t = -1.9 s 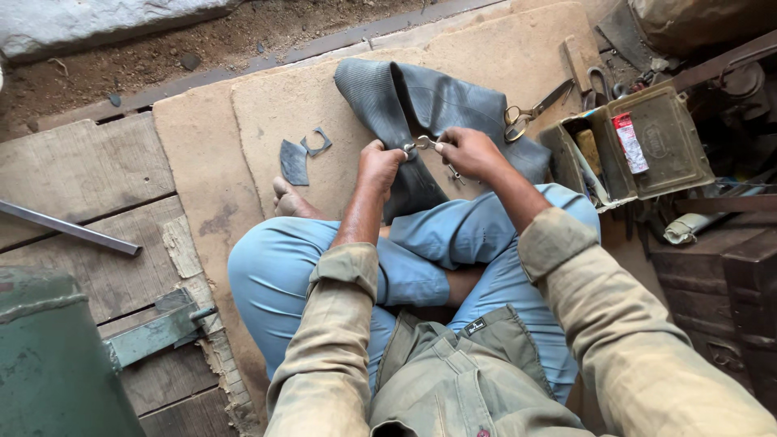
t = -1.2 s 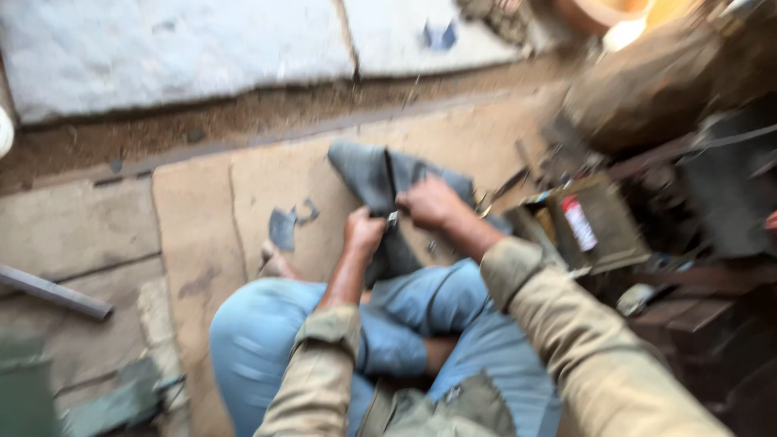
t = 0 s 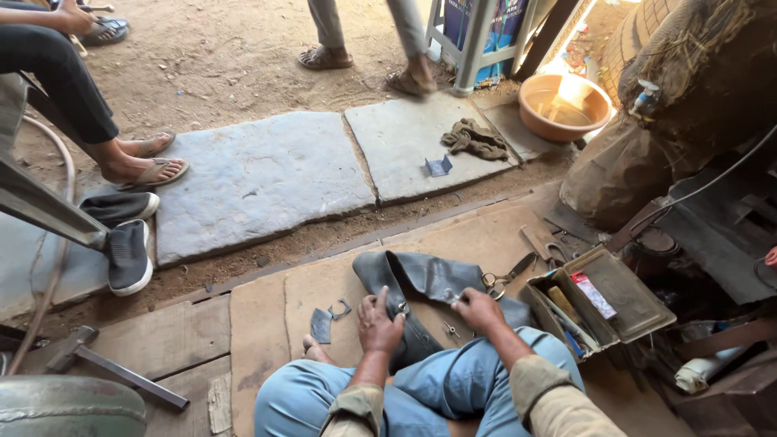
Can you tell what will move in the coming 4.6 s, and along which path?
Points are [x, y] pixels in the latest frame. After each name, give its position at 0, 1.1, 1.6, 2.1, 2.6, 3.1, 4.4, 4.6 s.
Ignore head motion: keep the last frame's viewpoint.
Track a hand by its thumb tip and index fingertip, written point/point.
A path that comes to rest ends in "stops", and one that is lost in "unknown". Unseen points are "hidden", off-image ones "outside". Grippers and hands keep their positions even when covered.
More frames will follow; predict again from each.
dark grey rubber inner tube: [413, 279] [404, 284] [408, 299] [408, 286] [409, 286] [401, 294] [399, 296] [392, 290]
small steel open-end wrench: [459, 302] [441, 317] [434, 309] [429, 309] [370, 276] [428, 281] [403, 317] [419, 314]
left hand: [402, 317]/[384, 289] [384, 304]/[372, 309] [392, 317]/[393, 328] [383, 315]/[391, 319] [378, 308]/[385, 316] [383, 312]/[388, 326] [381, 310]/[387, 323] [384, 311]/[386, 315]
right hand: [455, 309]/[463, 303] [445, 324]/[444, 315] [437, 318]/[436, 314] [428, 317]/[427, 311] [374, 280]/[373, 275] [427, 291]/[432, 290] [397, 337]/[398, 333] [417, 314]/[420, 314]

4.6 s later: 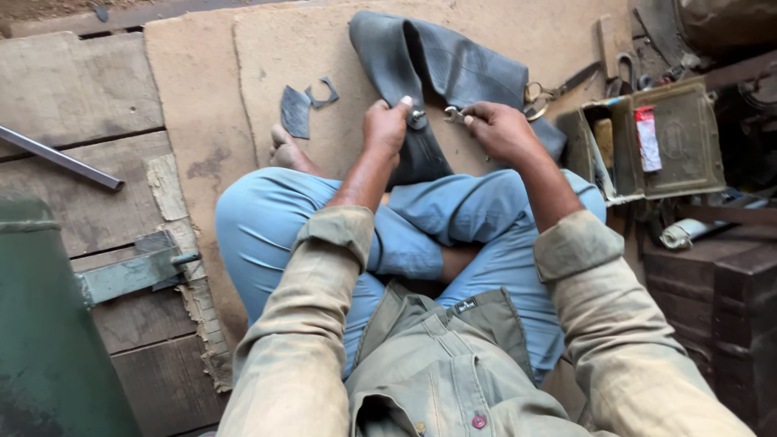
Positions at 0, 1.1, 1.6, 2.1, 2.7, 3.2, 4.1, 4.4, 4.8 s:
small steel open-end wrench: [465, 118] [437, 110] [430, 126] [448, 107] [433, 100] [440, 107] [442, 114] [438, 119] [437, 128]
left hand: [409, 97]/[408, 103] [408, 119]/[410, 112] [406, 119]/[411, 106] [417, 125]/[411, 113] [421, 130]/[418, 121] [418, 131]/[416, 121] stops
right hand: [464, 119]/[464, 117] [429, 111]/[443, 109] [424, 122]/[430, 132] [441, 109]/[449, 105] [434, 102]/[437, 107] [440, 114]/[443, 111] [434, 115]/[451, 113] [432, 118]/[446, 123] [429, 124]/[432, 134]

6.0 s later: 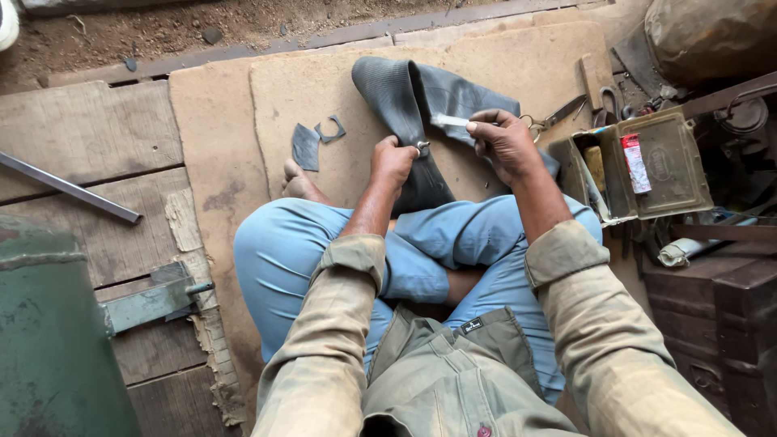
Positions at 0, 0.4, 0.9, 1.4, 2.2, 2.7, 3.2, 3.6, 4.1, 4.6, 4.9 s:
small steel open-end wrench: [459, 123] [449, 102] [461, 97] [410, 117] [408, 117] [427, 116] [436, 90] [500, 128] [467, 136] [441, 159] [440, 158]
left hand: [414, 152]/[411, 147] [418, 154]/[411, 147] [421, 154]/[411, 148] [422, 154]/[412, 147] [421, 155]/[414, 149] [420, 155]/[413, 150] [423, 155]/[414, 150] [410, 135]/[407, 152] stops
right hand: [469, 127]/[472, 119] [448, 113]/[448, 101] [460, 84]/[459, 82] [394, 121]/[403, 113] [393, 118]/[409, 103] [418, 95]/[429, 93] [426, 77]/[445, 74] [490, 121]/[495, 121] [467, 145]/[459, 147] [447, 159]/[447, 166] [446, 159]/[447, 166]

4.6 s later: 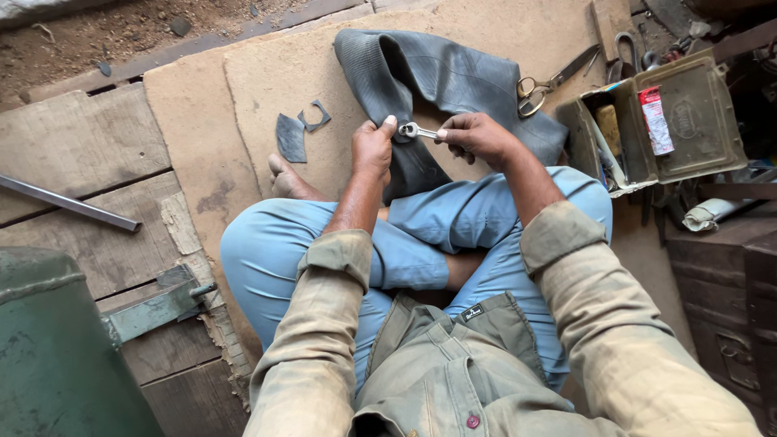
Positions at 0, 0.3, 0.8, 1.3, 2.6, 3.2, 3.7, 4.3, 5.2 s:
small steel open-end wrench: [432, 135] [431, 134] [426, 141] [415, 147] [425, 125] [426, 126] [423, 135] [421, 142] [420, 142]
left hand: [393, 115]/[396, 120] [395, 117]/[398, 120] [400, 116]/[400, 119] [396, 117]/[396, 124] [395, 113]/[399, 119] [399, 128]/[399, 126] stops
right hand: [438, 134]/[439, 142] [437, 134]/[440, 142] [428, 141]/[431, 154] [415, 150]/[412, 165] [422, 126]/[437, 125] [419, 126]/[437, 128] [419, 133]/[432, 144] [419, 138]/[427, 151] [417, 138]/[416, 159]

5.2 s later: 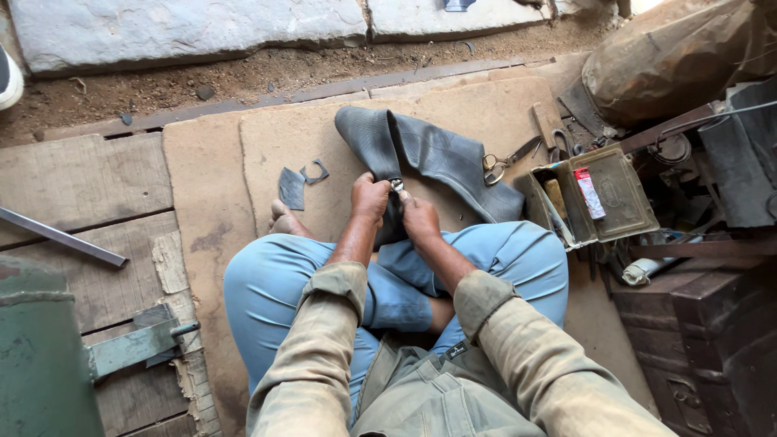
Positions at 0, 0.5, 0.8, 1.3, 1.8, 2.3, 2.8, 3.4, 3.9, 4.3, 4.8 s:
small steel open-end wrench: [404, 197] [435, 172] [420, 176] [412, 169] [413, 172] [408, 166] [410, 170] [412, 173] [413, 178] [413, 182] [414, 188]
right hand: [402, 193]/[400, 212] [433, 175]/[441, 171] [417, 179]/[424, 173] [414, 176]/[415, 169] [411, 173]/[410, 174] [409, 174]/[410, 165] [411, 174]/[409, 171] [408, 179]/[415, 171] [407, 181]/[415, 178] [407, 181]/[414, 181] [406, 187]/[411, 194]

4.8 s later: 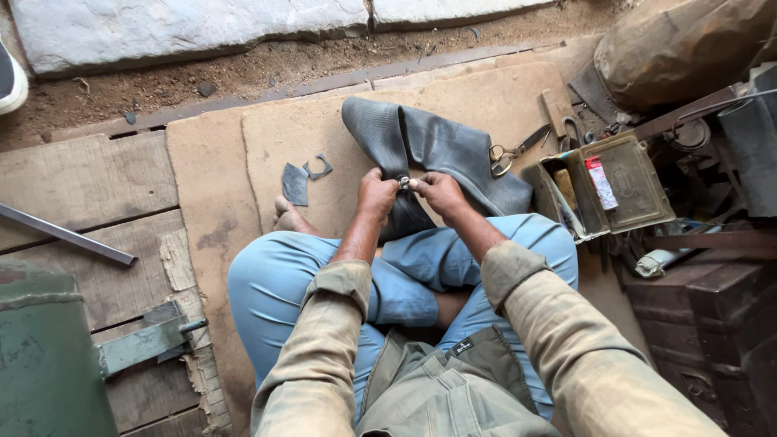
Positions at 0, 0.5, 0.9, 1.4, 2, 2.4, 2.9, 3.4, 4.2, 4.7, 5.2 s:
small steel open-end wrench: [418, 185] [415, 187] [419, 183] [418, 177] [431, 179] [428, 171] [408, 168] [424, 176] [434, 182] [452, 173] [425, 199]
left hand: [394, 183]/[396, 175] [394, 182]/[397, 173] [397, 185]/[397, 179] [397, 182]/[397, 181] [393, 166]/[391, 172] [387, 163]/[387, 174] [389, 163]/[386, 177] [386, 162]/[384, 175] [389, 168]/[382, 169] [405, 183]/[402, 174] [386, 174]/[366, 172]
right hand: [410, 183]/[415, 190] [409, 185]/[412, 192] [413, 183]/[421, 187] [416, 184]/[416, 176] [428, 177]/[426, 184] [407, 178]/[413, 170] [400, 174]/[412, 176] [419, 174]/[417, 178] [424, 189]/[426, 190] [447, 176]/[445, 174] [428, 194]/[420, 197]

